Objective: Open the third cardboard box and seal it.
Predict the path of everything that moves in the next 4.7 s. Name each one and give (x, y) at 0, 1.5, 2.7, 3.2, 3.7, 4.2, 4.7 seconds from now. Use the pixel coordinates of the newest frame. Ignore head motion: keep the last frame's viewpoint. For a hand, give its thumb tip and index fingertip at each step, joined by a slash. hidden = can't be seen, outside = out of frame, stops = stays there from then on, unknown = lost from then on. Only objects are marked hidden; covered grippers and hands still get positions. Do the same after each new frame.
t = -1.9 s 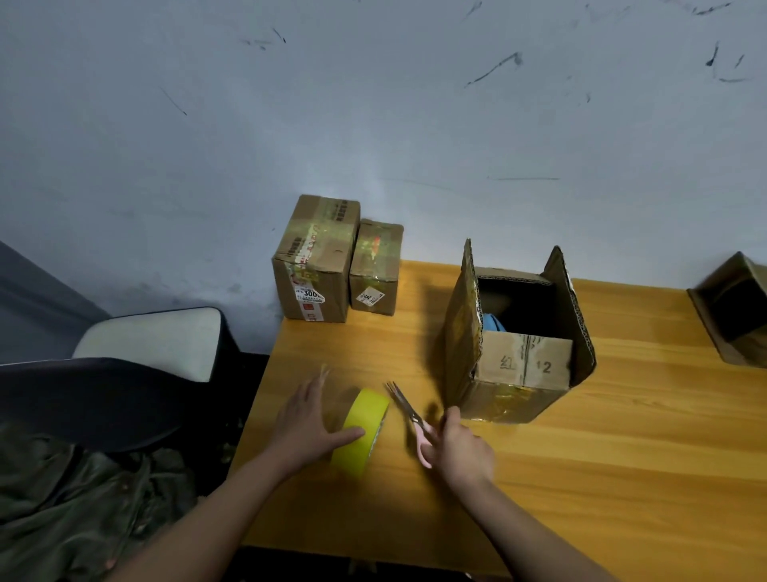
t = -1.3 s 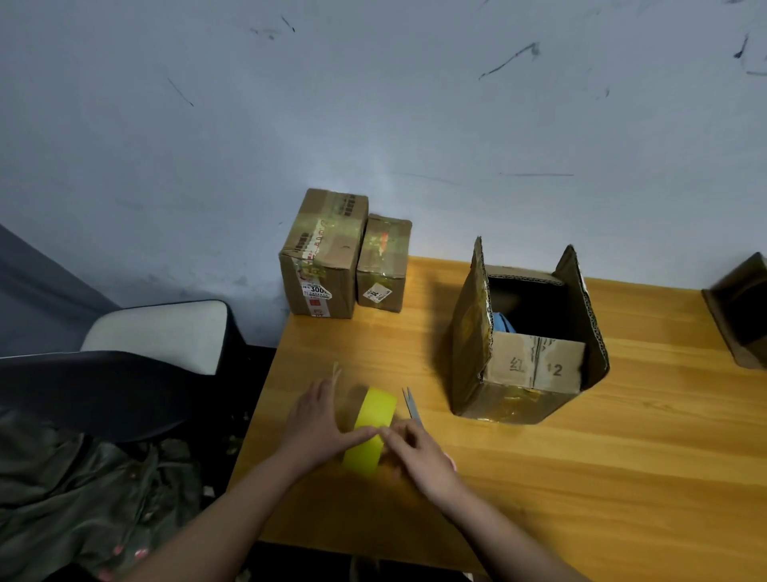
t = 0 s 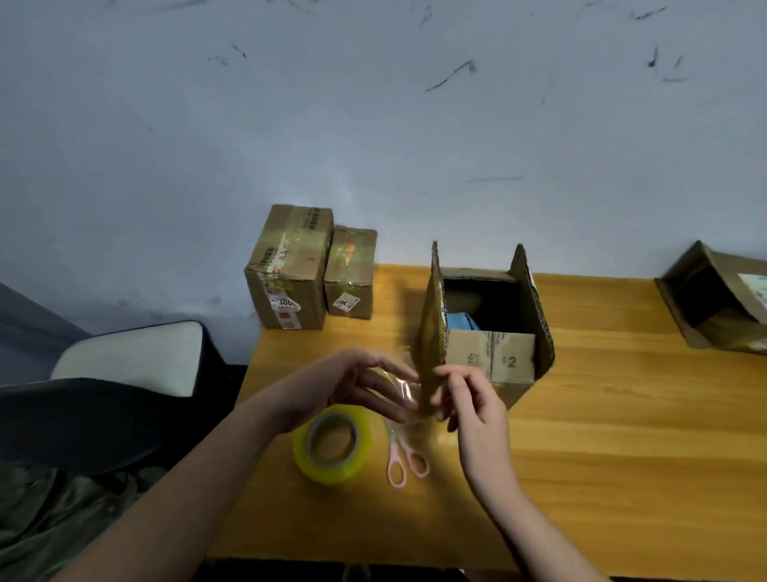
strip of clear tape: (409, 380) (517, 331) (507, 334) (497, 341) (514, 337) (535, 324) (504, 331)
left hand: (378, 353)/(413, 379) (514, 323)/(501, 277) (510, 315)/(493, 302) (522, 314)/(497, 315) (510, 275)/(501, 320) (471, 271)/(482, 294) (489, 334)/(496, 327)
right hand: (447, 371)/(429, 373) (524, 319)/(540, 285) (520, 317)/(515, 303) (501, 322)/(504, 320) (522, 314)/(517, 317) (545, 318)/(563, 291) (514, 352)/(519, 313)

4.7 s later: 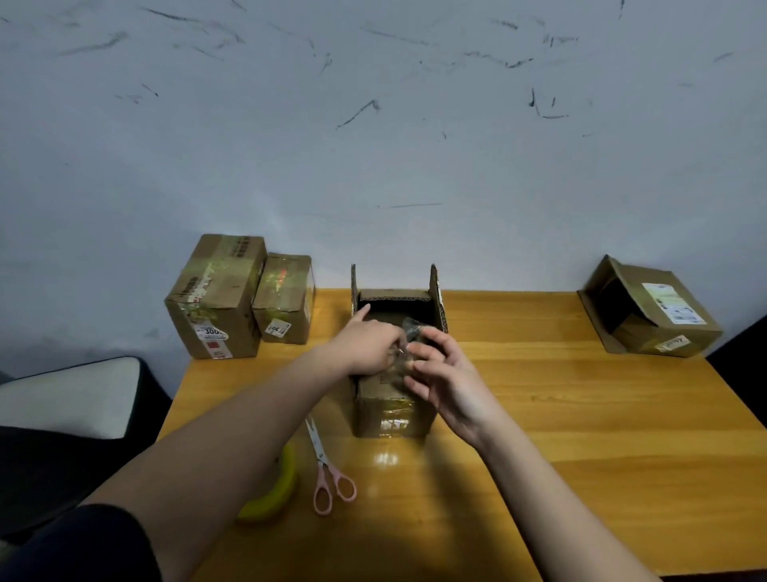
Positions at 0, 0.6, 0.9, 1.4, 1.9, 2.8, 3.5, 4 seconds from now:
strip of clear tape: (406, 348) (429, 355) (433, 354) (414, 357) (416, 363) (409, 368) stops
left hand: (396, 351)/(406, 345) (413, 348)/(430, 344) (420, 343)/(427, 345) (404, 344)/(416, 344) (408, 345)/(419, 346) (403, 343)/(419, 346) (392, 346)/(419, 348) (390, 347)/(419, 347)
right hand: (410, 367)/(415, 330) (440, 373)/(441, 340) (441, 372)/(444, 341) (418, 377)/(420, 347) (424, 374)/(423, 346) (407, 385)/(411, 349) (405, 384)/(409, 347) (406, 385)/(406, 343)

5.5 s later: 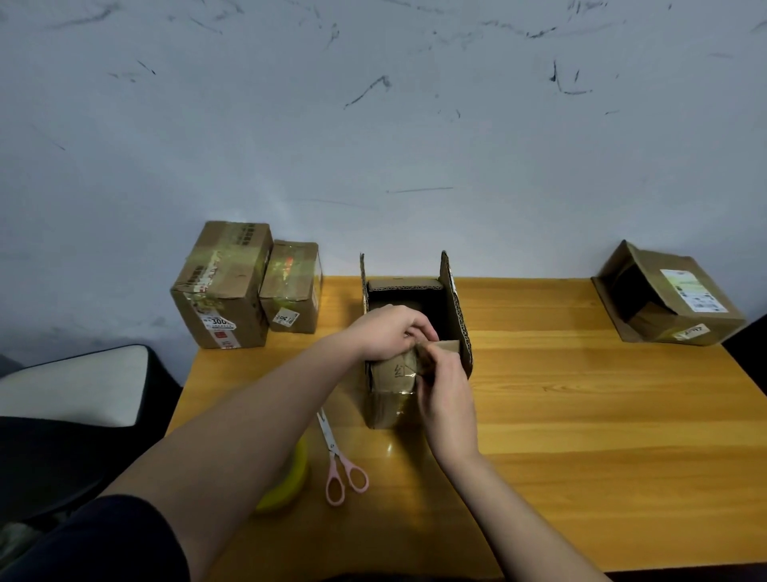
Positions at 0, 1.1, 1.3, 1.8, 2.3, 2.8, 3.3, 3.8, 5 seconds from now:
strip of clear tape: (423, 361) (425, 361) (432, 360) (433, 358) (433, 357) (434, 356) (435, 353) (436, 355) (441, 356)
left hand: (407, 335)/(434, 339) (415, 336)/(434, 338) (420, 338)/(437, 338) (419, 339)/(429, 321) (426, 362)/(440, 318) (429, 353)/(439, 321) (427, 347)/(442, 318) (423, 341)/(445, 315) (432, 346)/(454, 314)
right hand: (421, 378)/(421, 339) (422, 377)/(433, 339) (424, 381)/(438, 335) (430, 369)/(440, 333) (436, 364)/(439, 333) (436, 360)/(444, 329) (437, 347)/(448, 344) (433, 388)/(455, 347) (422, 384)/(463, 351)

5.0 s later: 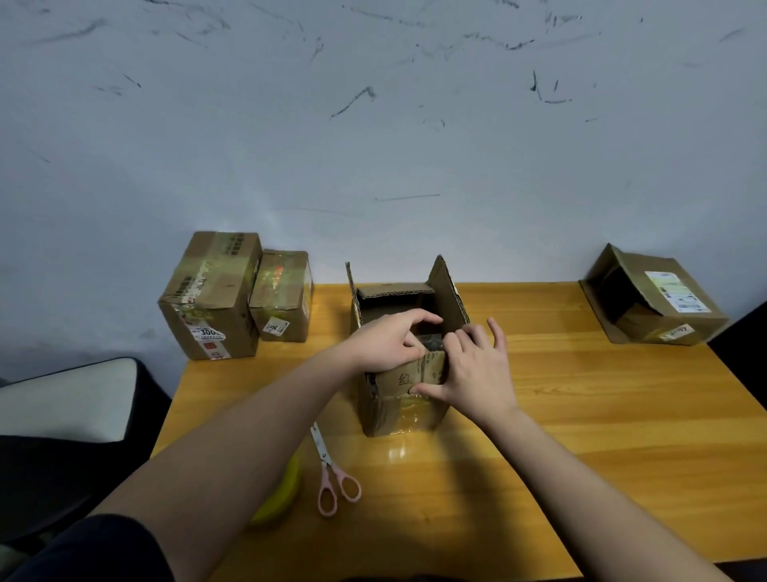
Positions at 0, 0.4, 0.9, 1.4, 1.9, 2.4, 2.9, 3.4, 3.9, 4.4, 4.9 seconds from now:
strip of clear tape: (430, 361) (431, 361) (427, 360) (423, 361) (423, 367) (419, 369) (419, 375) (411, 372) stops
left hand: (421, 352)/(442, 320) (421, 346)/(439, 311) (419, 350)/(426, 295) (415, 346)/(416, 312) (412, 353)/(430, 318) (412, 353)/(420, 346) (416, 367)/(407, 366) (407, 370)/(399, 360) (402, 373)/(394, 362) (414, 380)/(396, 349) (403, 386)/(398, 339)
right hand: (412, 390)/(452, 356) (414, 370)/(451, 358) (419, 360)/(436, 358) (428, 345)/(437, 355) (425, 342)/(439, 352) (429, 333)/(422, 327) (420, 368)/(421, 358) (412, 373)/(427, 377) (414, 381)/(417, 355) (415, 381)/(418, 345) (404, 383)/(417, 341)

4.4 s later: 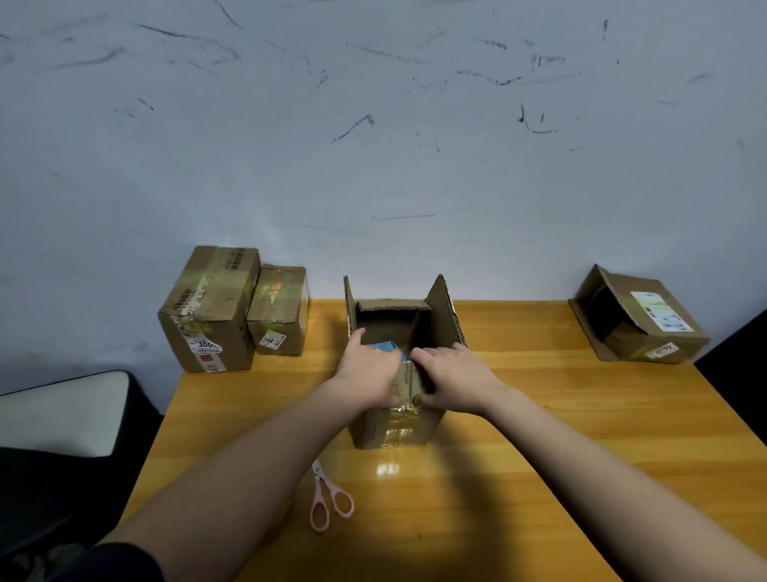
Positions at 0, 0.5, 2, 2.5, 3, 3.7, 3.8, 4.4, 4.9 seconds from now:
cardboard box with white shipping label and blue contents: (400, 372) (399, 372) (402, 368) (402, 360) (397, 361) (408, 358) (404, 357) (400, 354) (396, 356)
left hand: (407, 393)/(391, 362) (397, 398)/(392, 353) (382, 374)/(375, 354) (374, 356)/(355, 308) (364, 364)/(353, 314) (417, 401)/(403, 344) (414, 397)/(402, 343) (402, 391)/(399, 347) (369, 373)/(382, 343)
right hand: (409, 394)/(412, 358) (398, 396)/(411, 355) (415, 364)/(407, 353) (418, 358)/(406, 330) (402, 335)/(399, 314) (430, 332)/(442, 318) (422, 332)/(426, 315) (401, 365)/(403, 334) (390, 365)/(394, 335)

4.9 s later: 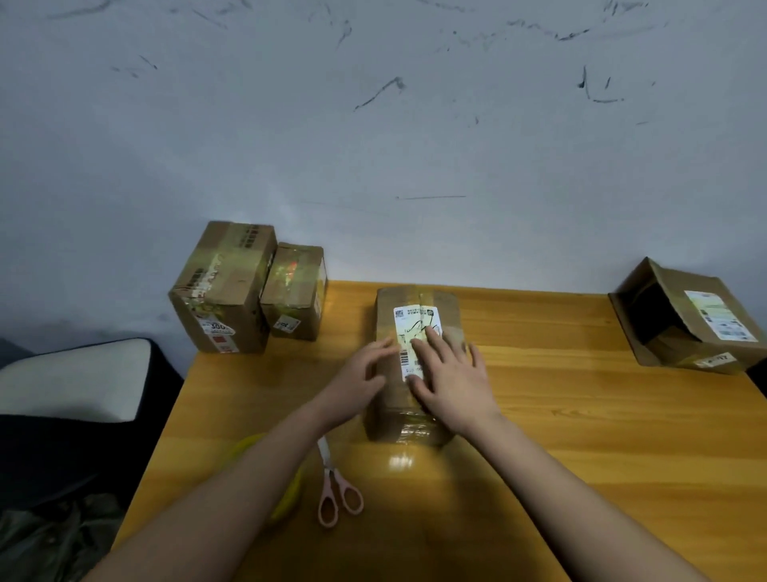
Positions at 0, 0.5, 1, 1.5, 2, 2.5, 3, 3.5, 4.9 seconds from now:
yellow tape roll: (264, 479) (252, 481) (271, 430) (318, 383) (350, 380) (366, 379) (373, 370) (374, 369) (417, 373)
left hand: (385, 375)/(400, 342) (268, 524)/(265, 471) (295, 442)/(292, 411) (353, 420)/(356, 356) (384, 409)/(378, 370) (403, 376)/(380, 368) (406, 364)/(378, 362) (403, 365)/(378, 357) (438, 320)/(438, 326)
right hand: (408, 368)/(414, 333) (299, 406)/(291, 395) (287, 437)/(319, 360) (351, 394)/(368, 328) (401, 340)/(404, 341) (412, 329)/(414, 333) (407, 317)/(402, 315) (410, 312)/(408, 314) (442, 233)/(448, 234)

